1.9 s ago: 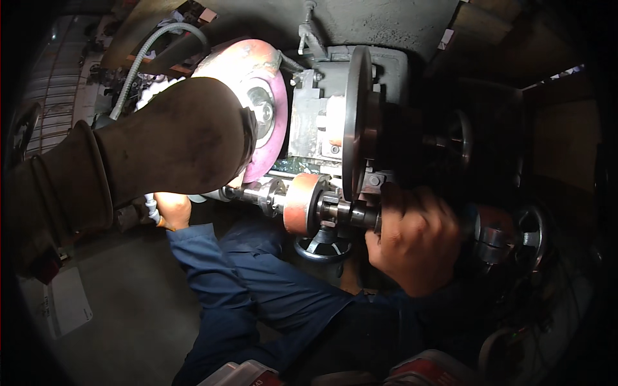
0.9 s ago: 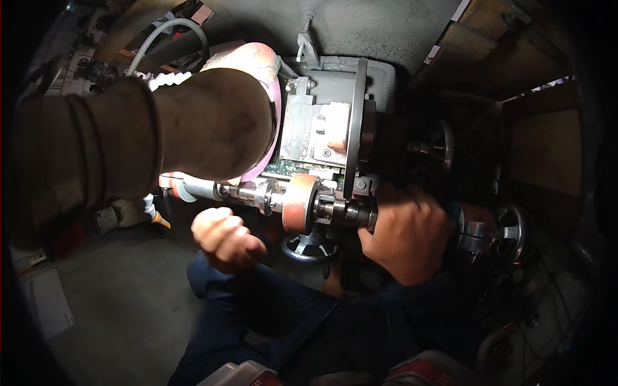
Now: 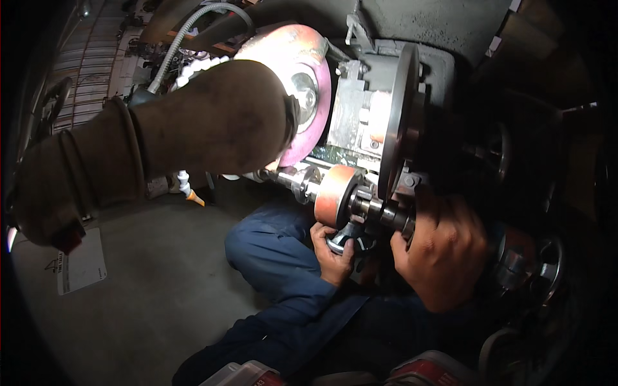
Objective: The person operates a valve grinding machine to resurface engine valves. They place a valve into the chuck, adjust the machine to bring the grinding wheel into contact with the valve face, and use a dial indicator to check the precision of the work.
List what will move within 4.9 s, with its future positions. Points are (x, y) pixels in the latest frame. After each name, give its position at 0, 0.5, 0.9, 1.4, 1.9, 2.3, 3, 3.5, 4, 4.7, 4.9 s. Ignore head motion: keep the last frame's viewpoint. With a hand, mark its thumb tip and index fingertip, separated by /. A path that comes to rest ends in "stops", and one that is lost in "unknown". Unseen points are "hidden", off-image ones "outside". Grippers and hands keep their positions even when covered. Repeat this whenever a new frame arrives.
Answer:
left hand: (352, 239)/(334, 231) (336, 212)/(355, 208) (344, 204)/(364, 205) (319, 219)/(331, 216) (327, 228)/(333, 222) (338, 230)/(331, 230) (353, 262)/(356, 215) (355, 263)/(357, 209) (358, 260)/(357, 210) (359, 258)/(358, 214) (359, 260)/(352, 207)
right hand: (411, 233)/(425, 192) (553, 275)/(567, 250) (554, 267)/(564, 242) (553, 269)/(566, 244) (554, 268)/(566, 242) (554, 268)/(567, 242) (554, 271)/(567, 246) (555, 267)/(568, 243) (555, 265)/(568, 242) (553, 271)/(566, 247) (552, 271)/(566, 247)

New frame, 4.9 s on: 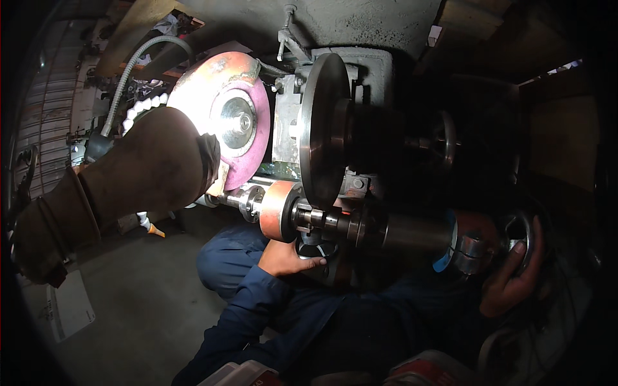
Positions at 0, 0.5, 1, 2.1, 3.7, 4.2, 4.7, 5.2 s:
dial indicator on red magnetic stand: hidden hidden hidden hidden hidden hidden (537, 307) (552, 322)
chrome spindle handwheel: (517, 243) (521, 237) (522, 240) (525, 239) (490, 283) stops
steel camshaft workpiece: (249, 203) (254, 200) (254, 199) (251, 201) (248, 203) (234, 196) (250, 230) (250, 230)
right hand: (525, 244)/(536, 218) (528, 239)/(535, 212) (529, 244)/(539, 219) (531, 241)/(539, 214) (364, 212)/(368, 212) (346, 215)/(355, 209) (486, 296)/(496, 290) (534, 267)/(543, 256)

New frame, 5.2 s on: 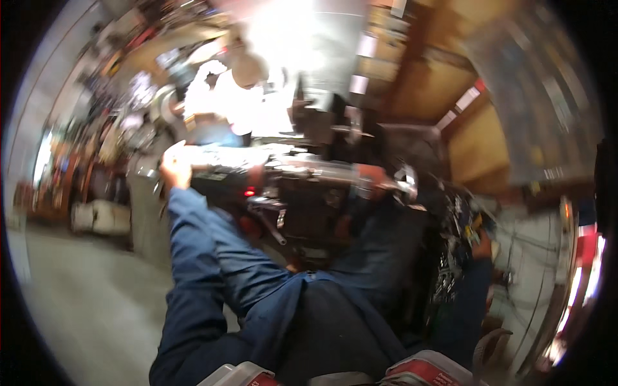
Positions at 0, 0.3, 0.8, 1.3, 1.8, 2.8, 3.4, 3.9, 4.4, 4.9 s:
dial indicator on red magnetic stand: (503, 229) (517, 229) (223, 147) (206, 151) (213, 150) (208, 145) (202, 149) (216, 140) stops
left hand: (177, 153)/(177, 147) (178, 157)/(177, 155) (237, 186)/(229, 156) (210, 173)/(206, 154) (213, 172)/(220, 154) (207, 132)/(206, 127) (210, 123)/(210, 120) (217, 164)/(212, 155) (213, 170)/(206, 147) (203, 169)/(210, 156)
right hand: (473, 238)/(479, 227) (514, 225)/(527, 212) (242, 149)/(252, 123) (226, 153)/(234, 132) (226, 153)/(236, 132) (217, 154)/(225, 133) (218, 155)/(227, 133) (224, 146)/(229, 127) stops

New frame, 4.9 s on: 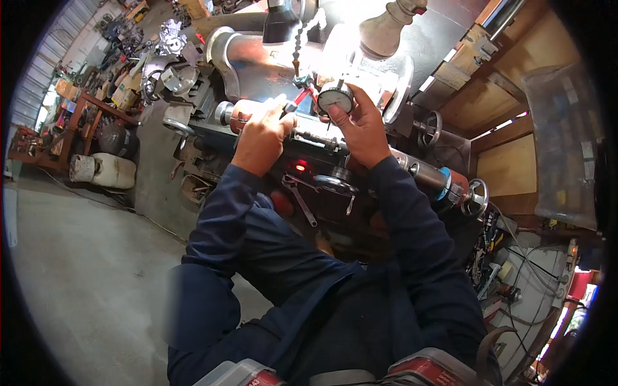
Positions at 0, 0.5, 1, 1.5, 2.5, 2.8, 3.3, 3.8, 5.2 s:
dial indicator on red magnetic stand: (334, 100) (350, 100) (356, 101) (353, 105) (356, 100) (355, 97) stops
left hand: (279, 127)/(295, 114) (294, 88)/(308, 69) (285, 129)/(290, 103) (298, 84)/(299, 72) (315, 83)/(307, 79) (325, 88)/(316, 80) (315, 84)/(309, 78) (319, 85)/(310, 77) (302, 85)/(298, 78)
right hand: (331, 109)/(335, 87) (337, 106)/(346, 84) (342, 104)/(353, 84) (337, 111)/(349, 88) (340, 104)/(350, 89) stops

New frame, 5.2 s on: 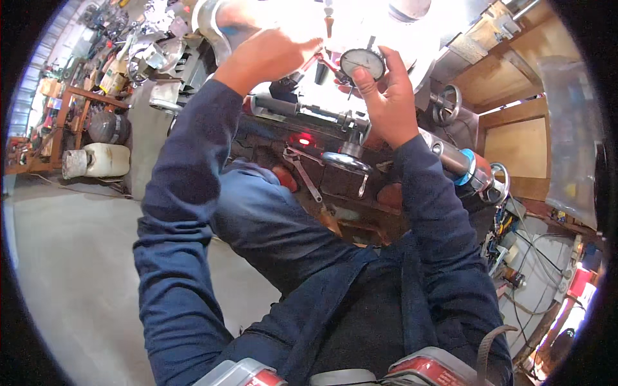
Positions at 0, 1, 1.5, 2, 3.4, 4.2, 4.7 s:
chrome spindle handwheel: (497, 184) (497, 184) (497, 184) (497, 184) (491, 176) (492, 180) (474, 168)
steel camshaft workpiece: (338, 118) (338, 118) (338, 118) (338, 118) (341, 110) (339, 112) (260, 94)
left hand: (305, 50)/(300, 42) (317, 51)/(308, 48) (320, 56)/(315, 53) (326, 53)/(311, 44) (245, 220)/(225, 219) (246, 205)/(237, 217) (210, 165)/(195, 159)
right hand: (354, 69)/(362, 53) (353, 69)/(359, 57) (356, 72)/(365, 59) (354, 72)/(363, 58) (493, 194)/(492, 185) (501, 176)/(499, 171) (465, 229)/(483, 222)

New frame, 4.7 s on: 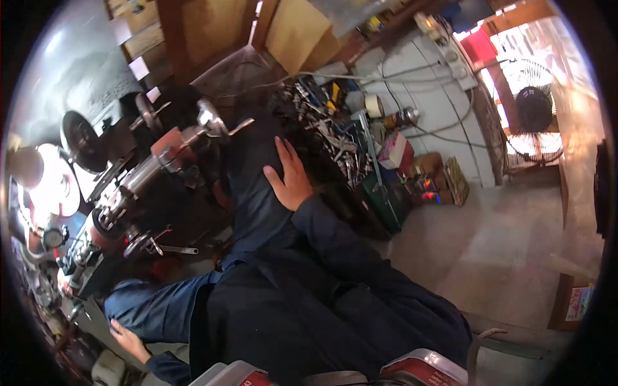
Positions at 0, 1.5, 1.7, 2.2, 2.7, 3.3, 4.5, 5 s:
chrome spindle handwheel: (213, 121) (240, 106) (241, 107) (232, 111) (214, 121) (225, 114) (257, 97) (248, 102)
steel camshaft workpiece: (87, 251) (128, 197) (135, 198) (131, 198) (132, 201) (133, 195) (137, 178) (137, 189)
small blue handheld rotary tool: hidden (92, 279) (81, 301) (77, 281) (91, 259) (90, 272) stops
left hand: (113, 319)/(109, 322) (98, 281)/(83, 264) (84, 298)/(72, 299) (79, 268)/(68, 278) (95, 247)/(81, 256) (90, 254)/(78, 267) (85, 261)/(74, 271) (86, 261)/(79, 265)
right hand: (269, 166)/(282, 137) (267, 108)/(267, 99) (272, 111)/(269, 105) (257, 90)/(255, 85) (224, 109)/(225, 85) (258, 94)/(255, 80) (274, 107)/(274, 101) (274, 113)/(271, 109)

